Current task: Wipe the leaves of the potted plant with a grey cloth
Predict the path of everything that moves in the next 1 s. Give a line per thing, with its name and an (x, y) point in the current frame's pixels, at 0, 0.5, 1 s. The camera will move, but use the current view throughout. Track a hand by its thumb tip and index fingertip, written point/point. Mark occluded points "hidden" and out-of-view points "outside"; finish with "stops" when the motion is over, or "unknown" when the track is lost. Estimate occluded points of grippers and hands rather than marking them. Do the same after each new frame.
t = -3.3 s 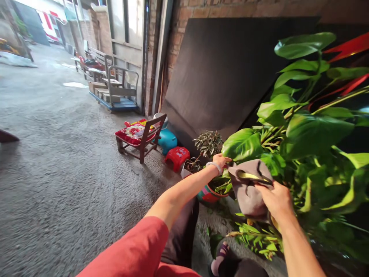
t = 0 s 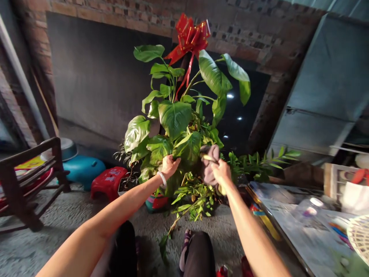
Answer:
grey cloth: (211, 164) (227, 156) (190, 174)
left hand: (180, 159)/(176, 163) (188, 163)/(182, 169) (159, 160)/(156, 159)
right hand: (213, 163)/(215, 163) (225, 163)/(226, 163) (195, 177)/(196, 179)

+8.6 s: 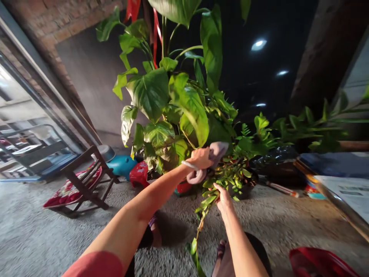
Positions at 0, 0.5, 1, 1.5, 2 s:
grey cloth: (210, 160) (166, 150) (199, 129) (167, 154) (153, 172)
left hand: (215, 164)/(214, 158) (171, 155)/(163, 154) (198, 137)/(191, 132) (169, 156)/(162, 152) (158, 163)/(149, 162)

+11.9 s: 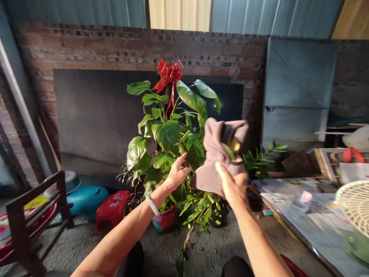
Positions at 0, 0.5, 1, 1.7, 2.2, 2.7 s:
grey cloth: hidden (216, 149) (217, 182) (218, 229) (230, 158) hidden
left hand: (192, 169)/(189, 155) (171, 174)/(168, 161) (158, 185)/(157, 171) (163, 215)/(165, 218) (152, 238)/(154, 239) (146, 230)/(145, 231)

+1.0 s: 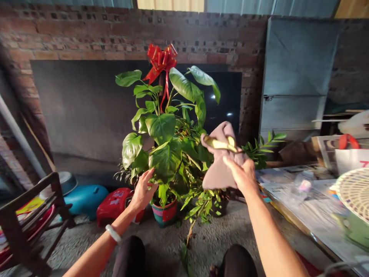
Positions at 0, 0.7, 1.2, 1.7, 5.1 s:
grey cloth: (218, 178) (220, 225) (230, 152) hidden hidden
left hand: (156, 183)/(155, 169) (163, 213)/(165, 215) (154, 235)/(155, 236) (147, 228)/(146, 229) (200, 215)/(199, 211)

